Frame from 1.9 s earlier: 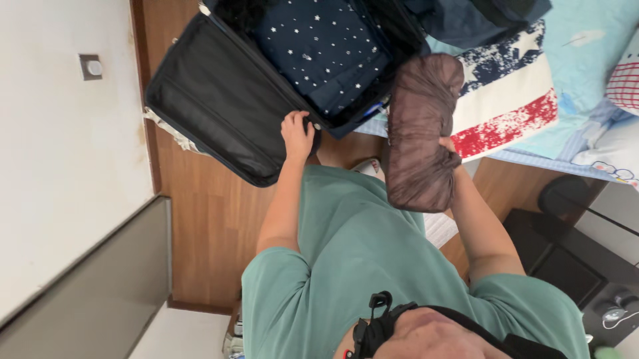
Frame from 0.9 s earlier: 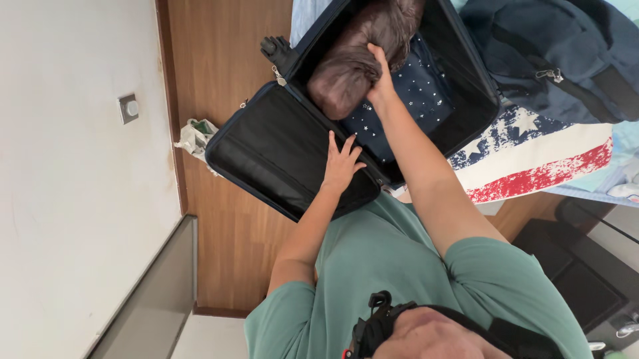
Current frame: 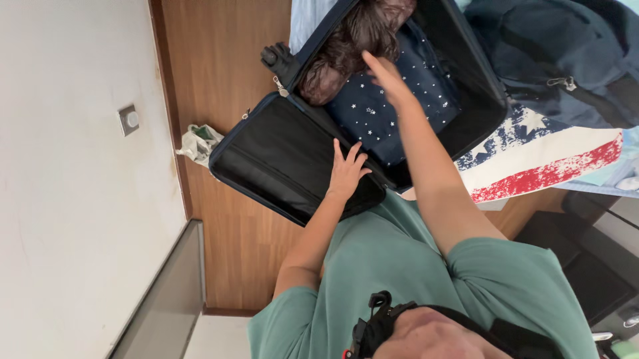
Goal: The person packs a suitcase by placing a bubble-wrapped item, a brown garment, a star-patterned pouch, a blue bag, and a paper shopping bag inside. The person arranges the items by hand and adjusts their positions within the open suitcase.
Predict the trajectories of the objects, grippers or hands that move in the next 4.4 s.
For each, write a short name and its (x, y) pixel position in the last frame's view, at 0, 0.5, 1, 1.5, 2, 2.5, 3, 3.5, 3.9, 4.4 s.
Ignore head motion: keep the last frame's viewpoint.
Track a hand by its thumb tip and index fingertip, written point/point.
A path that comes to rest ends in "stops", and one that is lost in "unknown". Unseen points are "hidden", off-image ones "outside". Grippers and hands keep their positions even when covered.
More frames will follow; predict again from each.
brown rolled garment: (351, 45) (350, 74) stops
navy star-patterned pouch: (394, 100) (394, 102) (398, 105) (402, 111) (421, 131) (455, 161) (452, 218) (449, 235) (408, 211) (402, 201)
left hand: (370, 170)/(366, 156) (371, 171)/(366, 157) (371, 175)/(366, 161) (372, 177)/(368, 163) (372, 175)/(368, 160) (385, 151)/(377, 130) (415, 170)/(409, 148) (371, 176)/(402, 169) (342, 200)/(367, 191) (345, 205)/(353, 204)
right hand: (369, 55)/(371, 57) (422, 104)/(456, 86) (427, 107)/(453, 97) (427, 125)/(437, 109) (432, 146)/(436, 135) (435, 194)/(440, 179) (429, 233)/(433, 225) (462, 280)/(464, 258) (427, 212)/(423, 200) (451, 203)/(421, 195)

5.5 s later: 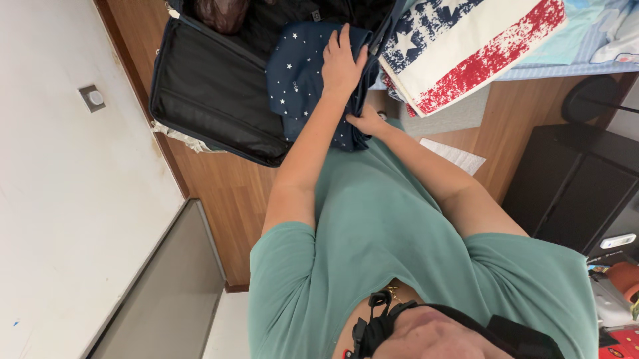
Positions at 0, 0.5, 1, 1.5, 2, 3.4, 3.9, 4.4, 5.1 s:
navy star-patterned pouch: (318, 85) (325, 87) (317, 85) (279, 81) (272, 96) (328, 59) (326, 64) (329, 72) (327, 65)
left hand: (365, 47)/(345, 22) (314, 66)/(324, 51) (276, 93)/(270, 73) (192, 113)/(184, 97) (236, 122)/(250, 108) (313, 89)/(309, 74) (328, 55)/(333, 38) (344, 85)/(315, 42) (261, 43)/(269, 42)
right hand: (347, 116)/(343, 104) (348, 111)/(350, 95) (354, 90)/(362, 77) (355, 66)/(372, 42) (272, 108)/(250, 73) (342, 49)/(368, 6) (337, 78)/(338, 52) (352, 56)/(334, 53) (370, 23)/(355, 18)

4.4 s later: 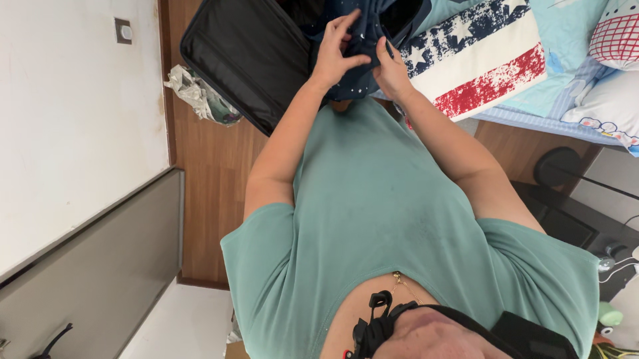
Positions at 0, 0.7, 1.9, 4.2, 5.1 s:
navy star-patterned pouch: (359, 48) (358, 43) (348, 34) (300, 58) (310, 80)
left hand: (370, 62)/(357, 12) (305, 2)/(311, 7) (333, 36)/(333, 31) (269, 96)/(275, 80) (311, 135)/(309, 128)
right hand: (384, 39)/(367, 34) (409, 11)/(396, 7) (374, 7)/(354, 9) (392, 17)/(363, 4) (368, 87)/(351, 82)

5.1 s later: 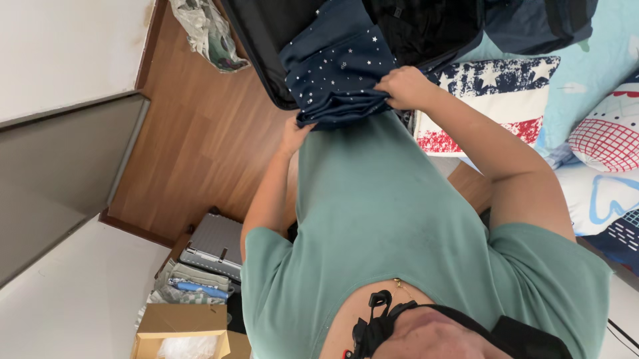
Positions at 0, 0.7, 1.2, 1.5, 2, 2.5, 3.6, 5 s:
navy star-patterned pouch: (337, 70) (321, 21) (333, 22) (344, 21) outside outside outside outside
left hand: (315, 123)/(316, 116) (271, 47)/(274, 48) (274, 49)/(277, 52) (279, 48)/(281, 50) (301, 46)/(307, 50) (304, 49)/(308, 51) (313, 50)/(315, 53) (325, 77)/(325, 75)
right hand: (391, 100)/(378, 89) (360, 71)/(393, 28) (356, 83)/(386, 66) (355, 82)/(369, 72) (429, 38)/(448, 17) (426, 35)/(446, 15) (429, 45)/(439, 22) unknown

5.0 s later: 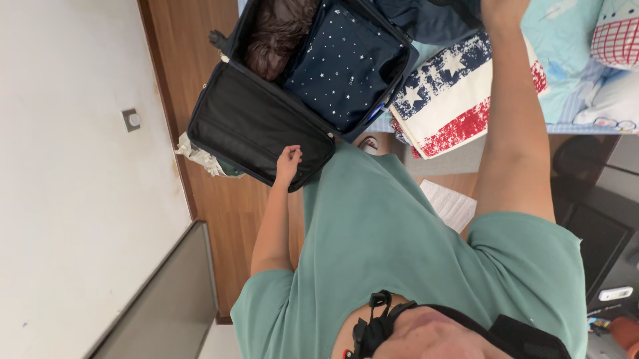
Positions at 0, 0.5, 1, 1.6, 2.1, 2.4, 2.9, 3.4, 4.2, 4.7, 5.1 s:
blue zippered bag with black straps: hidden (489, 55) (384, 89) (312, 91) (313, 91) (313, 91) (311, 95) (326, 91) (321, 89) (323, 95) (326, 91)
left hand: (300, 147)/(300, 144) (293, 154)/(293, 148) (297, 137)/(298, 127) (293, 116)/(280, 99) (285, 93)/(277, 86) (283, 94)/(278, 86) (288, 90)/(283, 90) (310, 105)/(307, 99) (309, 108)/(298, 99) (303, 121)/(302, 116) (343, 130)/(344, 119)

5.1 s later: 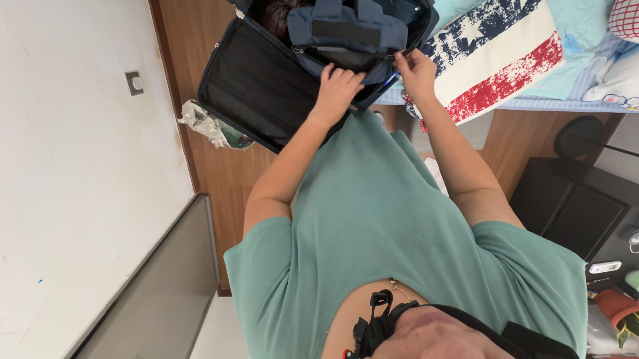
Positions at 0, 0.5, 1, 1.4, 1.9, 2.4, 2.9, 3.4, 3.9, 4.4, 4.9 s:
blue zippered bag with black straps: (346, 42) (358, 42) (369, 32) (359, 28) (342, 23) (346, 9) (339, 12) (347, 10) stops
left hand: (361, 88)/(362, 76) (364, 94)/(369, 91) (370, 93)/(376, 89) (341, 65)/(337, 54) (305, 31)/(301, 26) (302, 16)/(300, 17) (291, 24)/(287, 25) (291, 26)/(288, 29) (300, 22)/(299, 24) (303, 17)/(291, 29) (298, 17)/(289, 26)
right hand: (399, 56)/(399, 58) (419, 54)/(423, 63) (407, 42)/(414, 35) (423, 2)/outside (369, 12)/(351, 6) outside outside (303, 46)/(311, 30) (321, 34)/(323, 24) (311, 38)/(314, 26) (314, 29)/(319, 27)

